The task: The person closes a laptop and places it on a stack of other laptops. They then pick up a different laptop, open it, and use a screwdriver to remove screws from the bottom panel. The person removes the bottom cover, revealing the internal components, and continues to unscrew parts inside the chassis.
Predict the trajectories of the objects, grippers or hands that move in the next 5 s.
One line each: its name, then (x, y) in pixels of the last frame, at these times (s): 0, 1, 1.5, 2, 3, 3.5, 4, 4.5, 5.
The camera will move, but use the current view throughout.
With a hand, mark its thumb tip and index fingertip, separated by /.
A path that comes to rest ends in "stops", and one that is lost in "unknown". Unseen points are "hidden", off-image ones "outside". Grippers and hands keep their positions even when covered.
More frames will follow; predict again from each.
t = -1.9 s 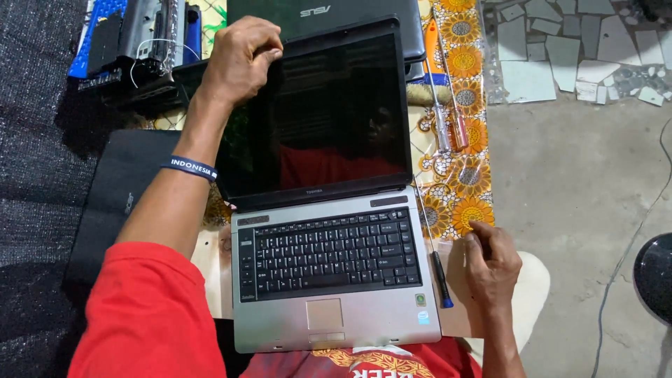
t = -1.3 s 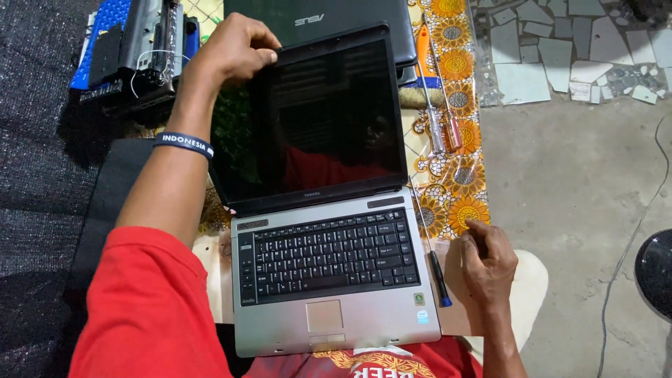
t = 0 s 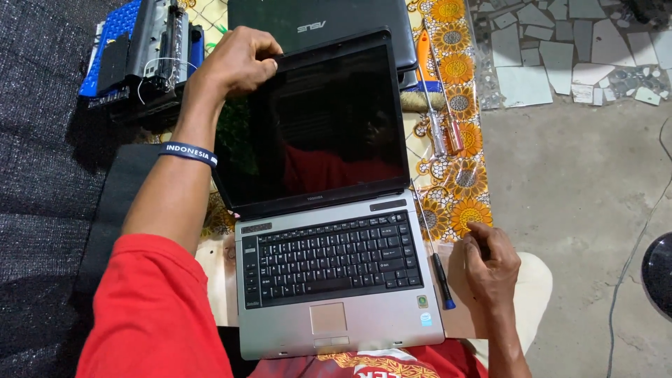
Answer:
left hand: (269, 62)/(280, 57) (164, 222)/(178, 230) (204, 249)/(206, 258) (213, 172)/(216, 179) (380, 37)/(380, 31) (383, 32)/(385, 36) (387, 36)/(392, 35) (386, 38)/(396, 31) (384, 28)/(390, 40)

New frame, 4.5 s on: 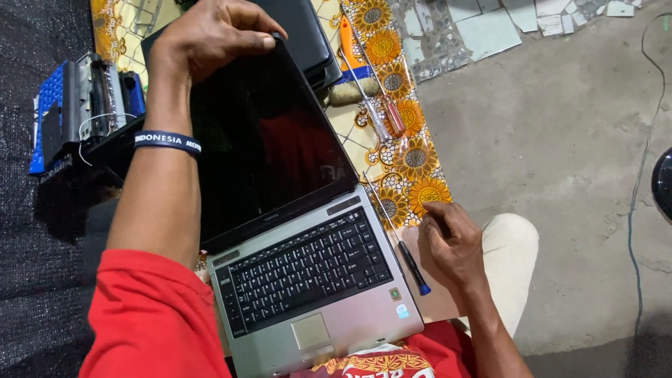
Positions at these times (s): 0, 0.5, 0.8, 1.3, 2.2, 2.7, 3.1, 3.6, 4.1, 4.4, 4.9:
silver and black Toshiba laptop: (275, 220) (278, 222) (279, 220) (278, 221) (268, 241) (236, 307) (241, 324) (280, 305) (299, 292) (300, 289) (307, 289)
left hand: (273, 47)/(282, 37) (273, 36)/(284, 45) (279, 41)/(289, 49) (264, 43)/(291, 41) (279, 65)/(288, 57) (330, 245)/(326, 235) (361, 349)/(361, 324) outside/(394, 371) (229, 352)/(206, 343) (236, 347)/(227, 348) (225, 338)/(234, 355)
right hand: (429, 221)/(425, 207) (430, 221)/(426, 207) (431, 221)/(426, 206) (431, 222)/(426, 207) (405, 254)/(408, 240) (416, 258)/(395, 242) (429, 302)/(392, 284) (410, 328)/(393, 331) (412, 329)/(425, 334) (412, 324)/(433, 343) (411, 305)/(415, 322)

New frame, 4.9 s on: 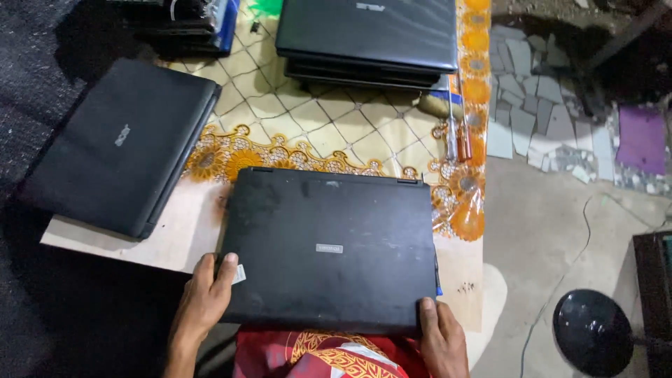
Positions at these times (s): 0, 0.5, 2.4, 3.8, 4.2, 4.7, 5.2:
silver and black Toshiba laptop: (330, 249) (336, 253) (378, 2) stops
screwdriver with black and blue handle: (437, 273) (437, 273) (437, 273) (387, 243) stops
left hand: (232, 257)/(222, 280) (247, 276)/(239, 293) (259, 24)/(247, 39) (240, 227)/(240, 217) (241, 228)/(243, 217) (272, 234)/(257, 212) (333, 257)/(310, 220)
right hand: (428, 300)/(417, 318) (443, 290)/(437, 294) (481, 50)/(483, 73) (398, 270)/(405, 255) stops

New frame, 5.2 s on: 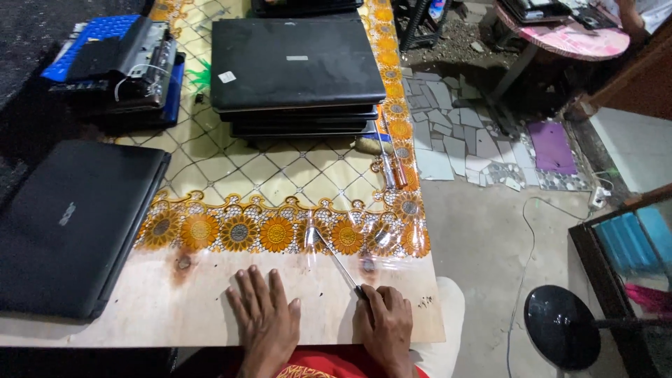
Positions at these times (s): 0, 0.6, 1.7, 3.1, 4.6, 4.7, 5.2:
screwdriver with black and blue handle: (350, 278) (351, 279) (356, 276) (357, 275) (328, 251) (322, 249) (314, 251)
left hand: (299, 301)/(271, 268) (249, 297)/(220, 276) (206, 304)/(215, 292) (210, 306)/(208, 298) (206, 295)/(202, 287) stops
right hand: (362, 302)/(365, 286) (363, 302)/(366, 285) (363, 301)/(369, 288) (364, 302)/(368, 289) (346, 273)/(346, 258) (343, 271)/(340, 255) (332, 273)/(330, 262)

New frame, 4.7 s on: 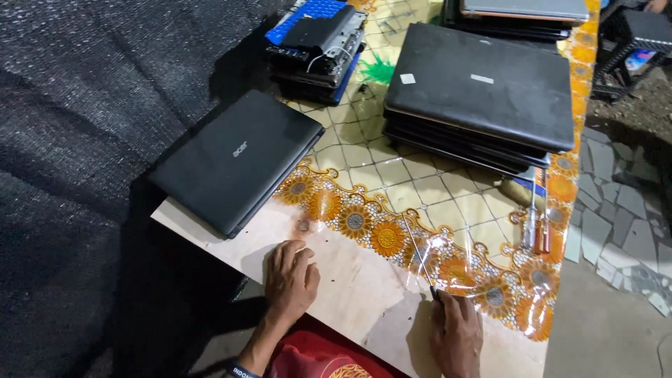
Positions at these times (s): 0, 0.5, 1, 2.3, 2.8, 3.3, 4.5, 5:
screwdriver with black and blue handle: (427, 276) (423, 276) (422, 278) (420, 273) (421, 267) (421, 259) (438, 290) (430, 287)
left hand: (312, 264)/(312, 256) (313, 265)/(311, 257) (312, 265)/(311, 257) (268, 196)/(252, 167) (304, 74)/(289, 45) (287, 176)/(273, 147) (201, 172)/(168, 160) (206, 189)/(164, 186)
right hand: (438, 308)/(440, 290) (429, 305)/(430, 293) (428, 306)/(430, 294) (429, 295)/(437, 293) unknown

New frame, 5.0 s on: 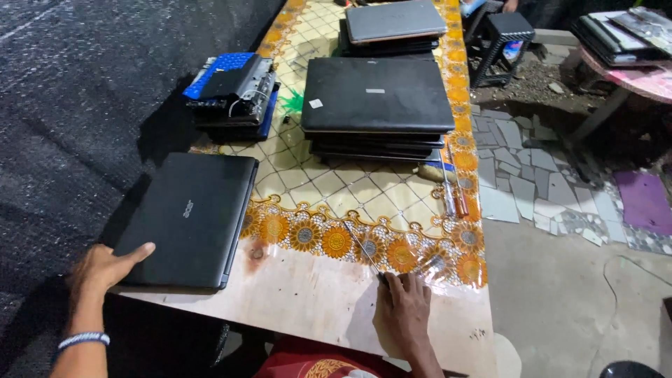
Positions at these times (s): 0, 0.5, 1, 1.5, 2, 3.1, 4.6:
black Acer laptop: (187, 218) (229, 240) (238, 241) (277, 237) (287, 237) (313, 232) (342, 214)
screwdriver with black and blue handle: (374, 266) (378, 276) (356, 266) stops
black laptop palmrest cover with metal keyboard tray: hidden hidden (199, 234) (244, 259) (248, 284) (295, 281) (330, 259)
left hand: (154, 244)/(109, 253) (222, 269)/(211, 286) (277, 289)/(275, 279) (255, 301)/(252, 295) (258, 346)/(247, 318) (309, 353)/(292, 369) (271, 236)/(260, 223)
right hand: (382, 285)/(384, 275) (381, 290)/(384, 274) (313, 277)/(311, 258) (355, 242)/(358, 254) (375, 194)/(370, 211) (395, 168)/(399, 183) (397, 244)/(410, 253)

